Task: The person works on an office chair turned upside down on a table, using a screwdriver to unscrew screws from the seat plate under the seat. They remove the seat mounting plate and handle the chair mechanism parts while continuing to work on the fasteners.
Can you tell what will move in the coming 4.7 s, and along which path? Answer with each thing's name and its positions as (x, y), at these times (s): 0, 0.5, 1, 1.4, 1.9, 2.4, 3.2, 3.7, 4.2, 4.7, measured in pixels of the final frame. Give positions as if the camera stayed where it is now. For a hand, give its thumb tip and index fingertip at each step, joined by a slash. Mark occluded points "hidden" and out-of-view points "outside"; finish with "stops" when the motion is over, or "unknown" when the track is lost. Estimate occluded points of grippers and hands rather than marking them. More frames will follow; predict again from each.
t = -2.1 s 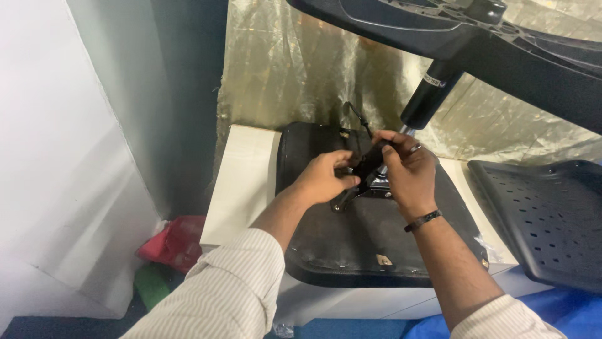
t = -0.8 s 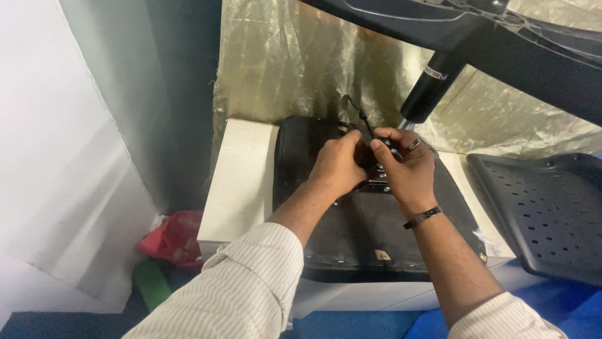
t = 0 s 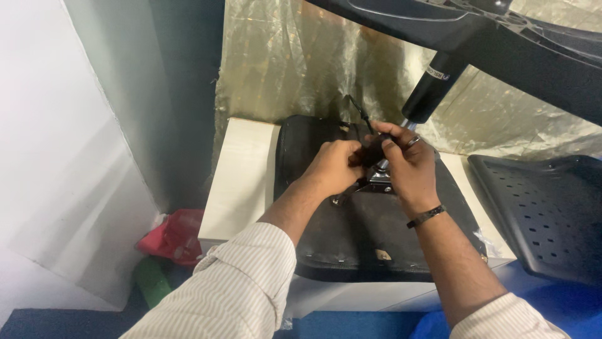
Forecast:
left hand: (366, 172)/(363, 158) (363, 172)/(361, 158) (363, 171)/(361, 159) (364, 171)/(362, 162) (368, 181)/(363, 164) (341, 201)/(341, 193) (341, 199)/(335, 196) stops
right hand: (384, 140)/(377, 126) (380, 140)/(375, 127) (385, 137)/(380, 125) (383, 138)/(379, 123) (389, 144)/(389, 131) (392, 146)/(388, 130) (390, 145)/(392, 136) (387, 146)/(392, 135) (383, 144)/(386, 134) (386, 143)/(387, 135)

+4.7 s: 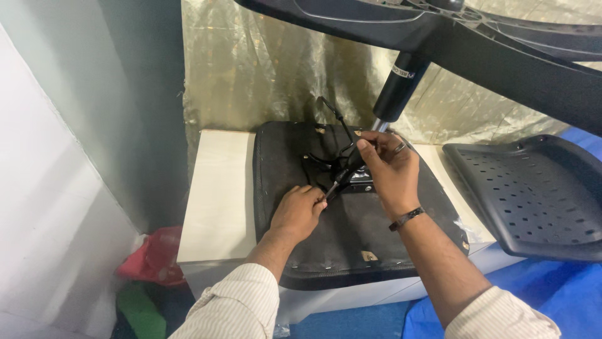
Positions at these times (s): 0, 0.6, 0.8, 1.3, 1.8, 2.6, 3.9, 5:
left hand: (324, 202)/(319, 203) (324, 203)/(319, 203) (323, 203)/(320, 199) (322, 203)/(321, 198) (322, 202)/(319, 200) (347, 178)/(344, 168) (349, 173)/(338, 160) (344, 171)/(339, 162)
right hand: (362, 144)/(363, 136) (362, 144)/(364, 136) (364, 145)/(367, 132) (369, 146)/(367, 135) (368, 140)/(368, 133) (361, 150)/(356, 137) (344, 150)/(347, 139) (352, 148)/(350, 134)

